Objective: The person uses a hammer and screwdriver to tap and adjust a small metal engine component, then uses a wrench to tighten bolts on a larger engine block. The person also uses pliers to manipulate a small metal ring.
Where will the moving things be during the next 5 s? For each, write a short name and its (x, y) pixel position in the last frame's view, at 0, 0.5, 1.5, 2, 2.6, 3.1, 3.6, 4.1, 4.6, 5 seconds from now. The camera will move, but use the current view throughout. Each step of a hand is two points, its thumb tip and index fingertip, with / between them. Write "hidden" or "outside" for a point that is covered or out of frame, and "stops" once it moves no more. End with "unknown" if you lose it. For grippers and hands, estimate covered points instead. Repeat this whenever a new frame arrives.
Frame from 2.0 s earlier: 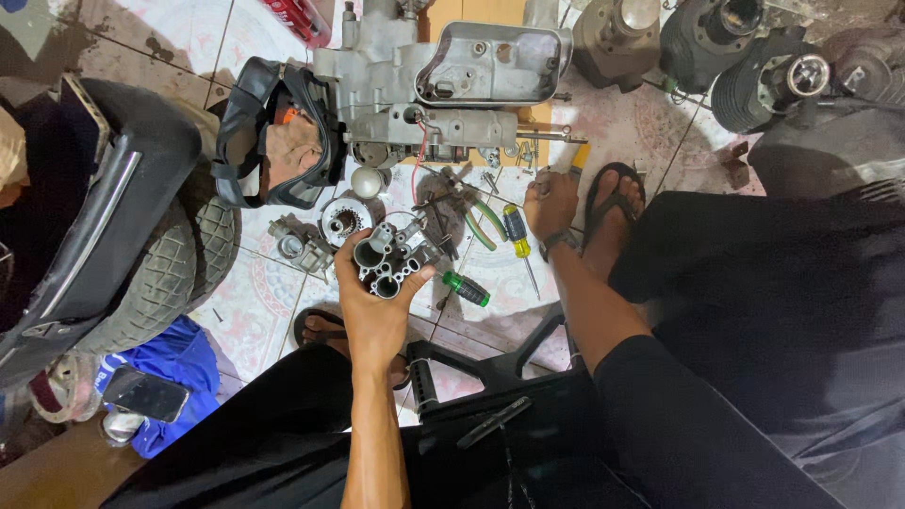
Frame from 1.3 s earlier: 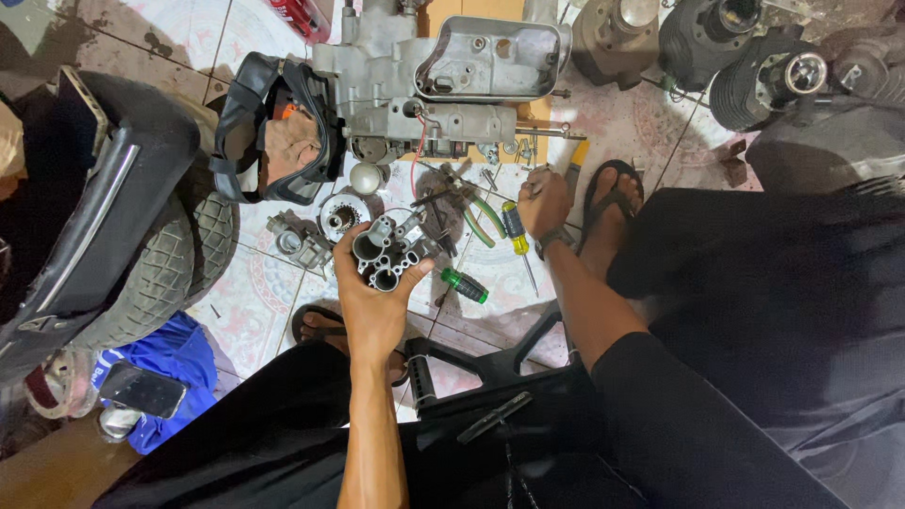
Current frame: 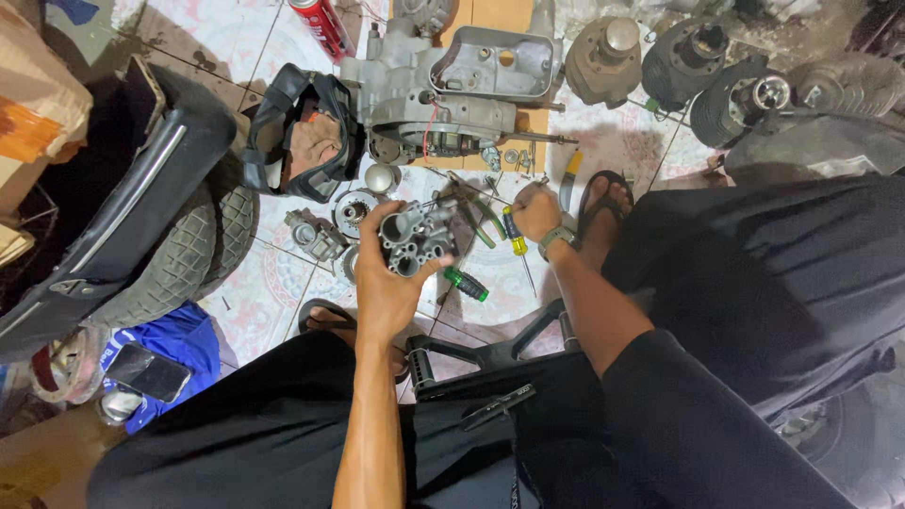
grey metal carburetor body: (416, 238) (434, 235) (326, 214) (310, 214) (367, 212) (377, 207) (395, 211) (394, 220) (399, 224) (427, 235)
long metal sleeve bolt: (519, 206) (496, 188) (464, 205) (485, 230) (537, 198) (543, 193) (500, 195) (504, 201) (499, 144) (458, 210)
left hand: (452, 258)/(390, 203) (464, 264)/(408, 188) (356, 228)/(274, 189) (343, 226)/(283, 217) (400, 221)/(339, 198) (407, 219)/(348, 194) (421, 226)/(364, 194) (418, 235)/(361, 200) (427, 238)/(362, 195) (453, 259)/(388, 195)
right hand: (519, 201)/(520, 204) (507, 201)/(524, 196) (471, 209)/(465, 209) (484, 230)/(478, 228) (532, 198)/(534, 194) (545, 194)/(548, 183) (499, 199)/(505, 196) (504, 205)/(514, 204) (518, 157)/(488, 123) (470, 225)/(471, 185)

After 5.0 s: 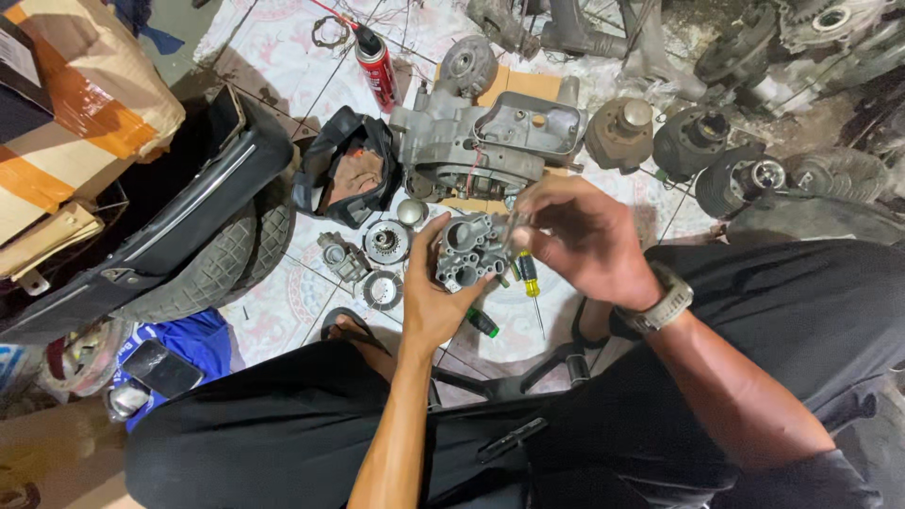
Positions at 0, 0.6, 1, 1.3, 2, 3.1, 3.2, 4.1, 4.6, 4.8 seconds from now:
grey metal carburetor body: (471, 252) (477, 260) (473, 260) (483, 256) (486, 262) (512, 226) (514, 221) (541, 95) (524, 100) (522, 106)
long metal sleeve bolt: (511, 226) (460, 280) (454, 282) hidden hidden hidden hidden hidden hidden hidden
left hand: (491, 276)/(441, 214) (497, 278)/(455, 221) (496, 280)/(452, 217) (499, 282)/(449, 216) (499, 289)/(451, 218) (469, 261)/(462, 219) (470, 254)/(468, 225) (501, 117)/(504, 112) (488, 121)/(491, 118) (485, 119)/(488, 116)
right hand: (519, 240)/(524, 206) (466, 282)/(458, 275) (461, 294)/(451, 270) (493, 288)/(478, 208) (507, 294)/(480, 226) (517, 258)/(508, 191) (519, 250)/(510, 183) (535, 127)/(541, 69) (524, 135)/(526, 81) (521, 141)/(523, 91)

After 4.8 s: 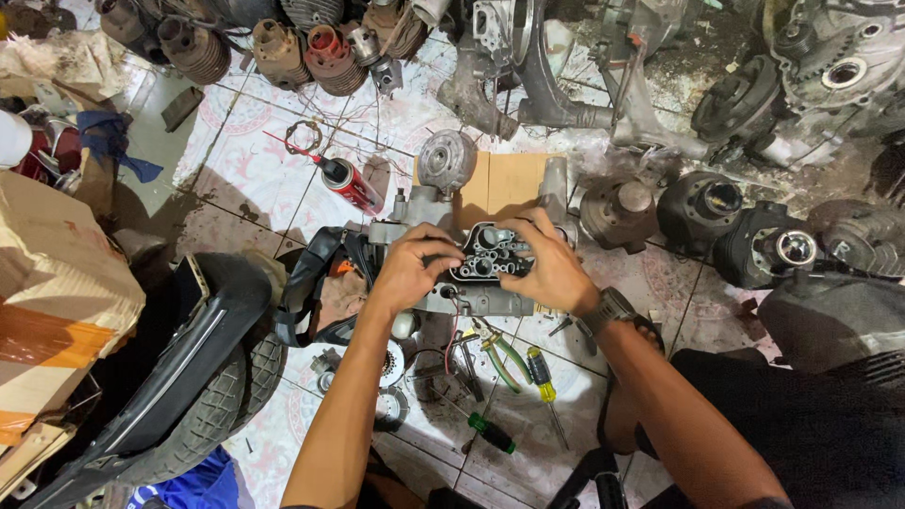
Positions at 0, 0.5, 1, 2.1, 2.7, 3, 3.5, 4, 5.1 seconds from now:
T-handle socket wrench: (468, 368) (468, 368) (468, 368) (468, 368) (458, 369) (468, 413) (499, 256) (477, 266) (467, 279)
left hand: (460, 260)/(462, 256) (455, 252)/(458, 244) (454, 252)/(455, 254) (394, 275)/(400, 271) (380, 295)/(391, 287) (394, 274)/(404, 267) (424, 261)/(431, 251) (431, 264)/(439, 255) (471, 285)/(469, 267)
right hand: (502, 279)/(497, 226) (500, 279)/(493, 227) (496, 279)/(498, 251) (463, 373)/(468, 369) (456, 357)/(464, 361) (482, 428)/(465, 395) (486, 269)/(483, 261) (468, 276)/(473, 266) (462, 286)/(463, 271)

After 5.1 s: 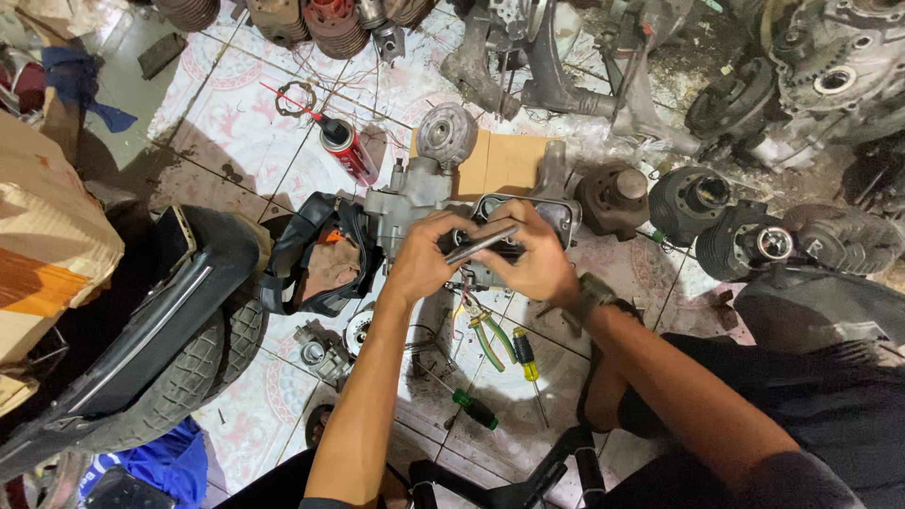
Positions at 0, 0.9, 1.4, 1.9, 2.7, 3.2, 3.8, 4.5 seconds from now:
T-handle socket wrench: (481, 245) (479, 244) (473, 225) (479, 236) (480, 231) (483, 230) (482, 233) (481, 239)
left hand: (478, 253)/(478, 235) (488, 251)/(495, 239) (501, 233)/(479, 230) (483, 241)/(481, 222) (484, 239)/(493, 234) (479, 233)/(493, 231) (488, 240)/(496, 233) (486, 243)/(488, 235)
right hand: (473, 252)/(476, 237) (503, 243)/(498, 227) (505, 243)/(501, 233) (501, 243)/(496, 225) (525, 240)/(498, 210) (546, 217)/(521, 192) (535, 224)/(511, 199) (504, 239)/(503, 202)

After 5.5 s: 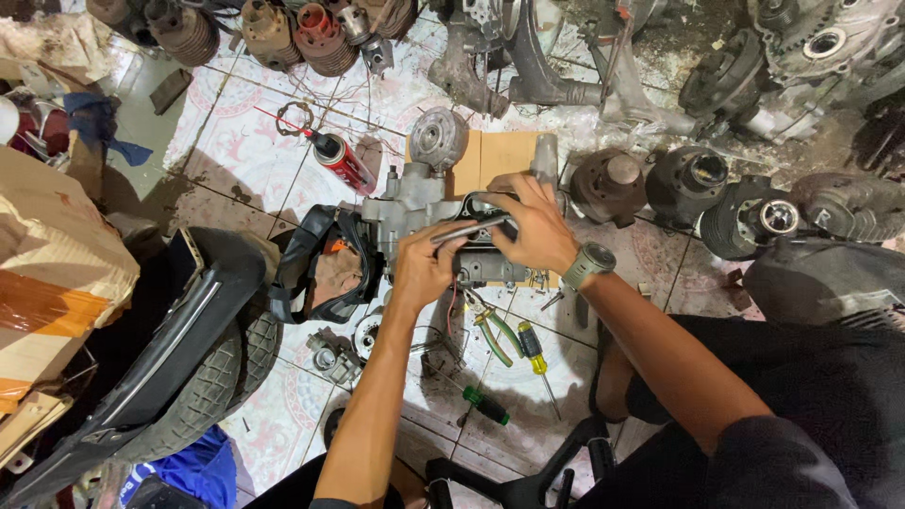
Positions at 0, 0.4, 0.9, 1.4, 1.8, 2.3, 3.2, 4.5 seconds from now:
left hand: (464, 234)/(477, 227) (455, 231)/(463, 231) (470, 234)/(469, 236) (493, 255)/(429, 207) (501, 253)/(433, 202) (477, 258)/(455, 206) (491, 243)/(451, 191) (466, 248)/(462, 230)
right hand: (494, 233)/(482, 204) (501, 237)/(492, 199) (500, 243)/(491, 200) (501, 239)/(490, 198) (501, 237)/(489, 197) (499, 239)/(489, 196) (500, 237)/(486, 197) (456, 232)/(472, 223)

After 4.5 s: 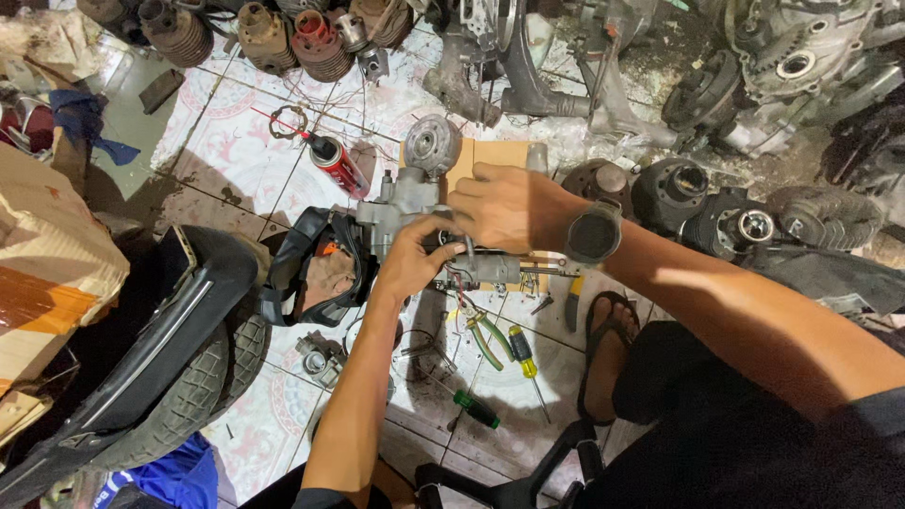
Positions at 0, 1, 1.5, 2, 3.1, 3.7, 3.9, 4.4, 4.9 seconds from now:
T-handle socket wrench: (467, 243) (457, 239) (444, 228) (439, 225) (435, 228) (460, 234) (460, 234) (451, 221) (403, 205)
left hand: (462, 248)/(459, 230) (458, 246)/(456, 235) (456, 249)/(453, 249) (461, 251)/(456, 242) (457, 248)/(456, 242) (456, 244)/(455, 235) (458, 244)/(456, 234) (458, 237)/(460, 230) (434, 224)/(438, 219)
right hand: (455, 230)/(471, 221) (452, 226)/(447, 217) (459, 245)/(487, 254) (460, 242)/(475, 245) (439, 233)/(448, 232) (448, 216)/(476, 236) (493, 226)/(494, 203) (493, 243)/(482, 218) (491, 239)/(483, 215)

